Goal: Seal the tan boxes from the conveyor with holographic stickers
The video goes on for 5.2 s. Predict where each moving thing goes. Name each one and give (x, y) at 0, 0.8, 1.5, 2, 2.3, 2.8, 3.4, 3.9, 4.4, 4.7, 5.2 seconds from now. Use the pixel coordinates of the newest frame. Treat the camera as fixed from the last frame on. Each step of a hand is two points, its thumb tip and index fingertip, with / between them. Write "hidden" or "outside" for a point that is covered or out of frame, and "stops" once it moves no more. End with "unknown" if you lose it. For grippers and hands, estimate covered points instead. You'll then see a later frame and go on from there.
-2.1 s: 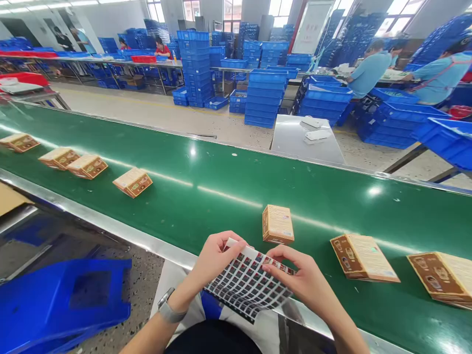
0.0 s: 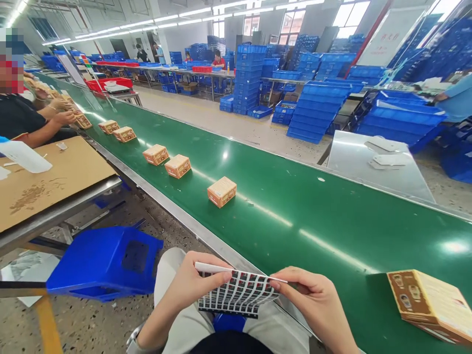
holographic sticker sheet: (237, 293) (269, 283) (255, 284) (256, 280) (257, 302) (261, 280) (270, 286) (282, 294) (270, 281) (249, 270) (248, 272)
tan box: (221, 191) (221, 191) (221, 191) (221, 191) (221, 191) (275, 230) (293, 235) (310, 240) (445, 315) stops
tan box: (178, 166) (178, 166) (178, 166) (178, 166) (178, 166) (178, 166) (178, 166) (178, 166) (178, 166) (178, 166) (262, 208)
left hand: (233, 275)/(233, 275) (266, 258)/(263, 266) (255, 255)/(253, 264) (252, 255)/(251, 262) (256, 276)/(252, 277) (268, 262)/(266, 264) (289, 271)/(286, 274) (296, 275)/(294, 277) (275, 255)/(277, 261) (256, 232)/(256, 237) (260, 239)/(262, 243)
right hand: (272, 282)/(269, 285) (308, 274)/(305, 278) (286, 273)/(284, 259) (275, 259)/(273, 262) (280, 214)/(291, 199) (297, 220)/(293, 216) (306, 230)/(300, 234) (326, 237)/(330, 236) (289, 264)/(285, 262) (292, 252)/(288, 251) (275, 204)/(272, 205)

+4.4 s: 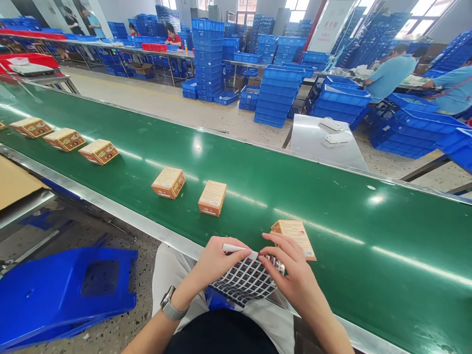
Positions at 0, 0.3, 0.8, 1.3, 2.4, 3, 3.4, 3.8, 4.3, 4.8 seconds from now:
holographic sticker sheet: (247, 278) (227, 272) (226, 273) (236, 278) (237, 277) (225, 269) (232, 278) (240, 281) (243, 276) (241, 280)
tan box: (212, 198) (212, 198) (231, 205) (242, 211) (293, 235) stops
tan box: (169, 182) (169, 182) (169, 182) (169, 182) (169, 182) (223, 208) (233, 210) (242, 214) (313, 262) (313, 262)
left hand: (250, 250)/(252, 256) (229, 230)/(230, 235) (234, 236)/(237, 239) (248, 244)/(250, 247) (242, 237)/(243, 243) (230, 229)/(232, 232) (241, 237)/(243, 242) (252, 243)/(253, 249) (249, 238)/(250, 244) (240, 248)/(243, 232)
right hand: (263, 257)/(260, 255) (264, 245)/(261, 244) (245, 197)/(244, 198) (253, 201)/(252, 203) (261, 245)/(257, 244) (245, 198)/(245, 195) (250, 199)/(249, 201) (258, 204)/(258, 206) (278, 212)/(279, 210) (260, 256)/(258, 237)

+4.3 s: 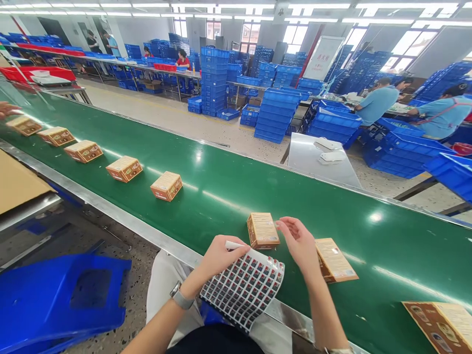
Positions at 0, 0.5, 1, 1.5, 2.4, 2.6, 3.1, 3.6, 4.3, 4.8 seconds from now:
holographic sticker sheet: (243, 286) (242, 289) (229, 299) (210, 275) (207, 281) (211, 284) (220, 289) (225, 294) (211, 291) (210, 282)
tan box: (167, 185) (167, 185) (167, 185) (167, 185) (201, 206) (207, 209) (217, 213) (232, 220) (261, 237) (261, 237)
left hand: (249, 248)/(250, 254) (241, 257)/(245, 241) (239, 267)/(237, 275) (206, 232)/(206, 238) (212, 231)/(212, 236) (216, 233)/(217, 239) (227, 240)/(228, 246) (233, 246)/(233, 251) (224, 242)/(224, 245) (208, 228)/(207, 232)
right hand: (278, 223)/(279, 222) (260, 266)/(259, 247) (252, 270)/(247, 266) (267, 258)/(265, 256) (227, 198)/(227, 200) (223, 197)/(224, 201) (232, 203)/(233, 206) (248, 204)/(250, 203) (237, 245)/(233, 246) (231, 204)/(230, 205)

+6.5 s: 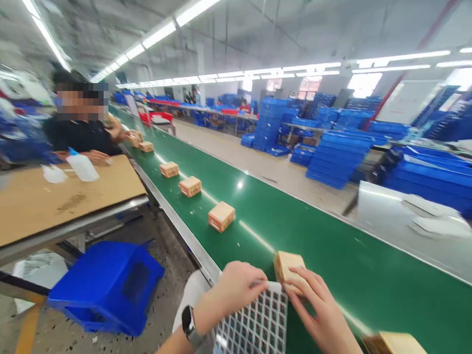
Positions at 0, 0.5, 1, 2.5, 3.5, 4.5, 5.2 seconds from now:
holographic sticker sheet: (254, 323) (254, 324) (253, 326) (242, 340) (259, 353) (259, 325) (245, 339)
tan box: (221, 216) (221, 216) (221, 216) (221, 216) (297, 268) (387, 349) (387, 349)

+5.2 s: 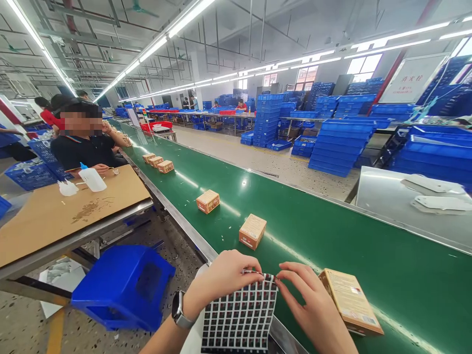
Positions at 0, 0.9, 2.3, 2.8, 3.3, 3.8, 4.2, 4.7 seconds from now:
holographic sticker sheet: (239, 314) (247, 322) (262, 325) (250, 313) (252, 317) (257, 333) (263, 341) (266, 329)
tan box: (252, 231) (269, 241) (300, 271) stops
tan box: (208, 201) (208, 201) (208, 201) (208, 201) (234, 225) (242, 234) (254, 243) (400, 327)
left hand: (263, 278)/(260, 281) (274, 285)/(269, 286) (278, 286)/(275, 283) (262, 274)/(256, 278) (259, 269)/(254, 271) (269, 280)/(262, 283) (280, 294)/(270, 295) (276, 288)/(269, 288)
right hand: (280, 283)/(276, 282) (286, 235)/(287, 236) (291, 287)/(286, 275) (282, 285)/(280, 286) (286, 239)/(285, 238) (271, 233)/(271, 235) (279, 241)/(282, 244) (294, 248)/(293, 246)

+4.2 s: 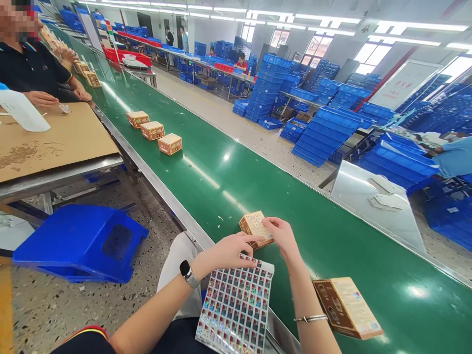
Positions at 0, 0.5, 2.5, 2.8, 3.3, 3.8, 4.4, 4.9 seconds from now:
holographic sticker sheet: (236, 306) (241, 298) (240, 276) (246, 293) (251, 294) (258, 299) (257, 297) (256, 295)
tan box: (257, 229) outside outside outside outside outside outside hidden
left hand: (256, 267)/(247, 267) (256, 263)/(248, 263) (253, 263)/(245, 259) (254, 268)/(247, 263) (251, 264)/(247, 263) (254, 265)/(255, 265) stops
right hand: (262, 219)/(262, 222) (279, 229)/(277, 226) (265, 261)/(269, 232) (268, 263)/(269, 233) (276, 267)/(275, 239) (287, 276)/(287, 247) (285, 275)/(286, 248) (290, 273)/(292, 246)

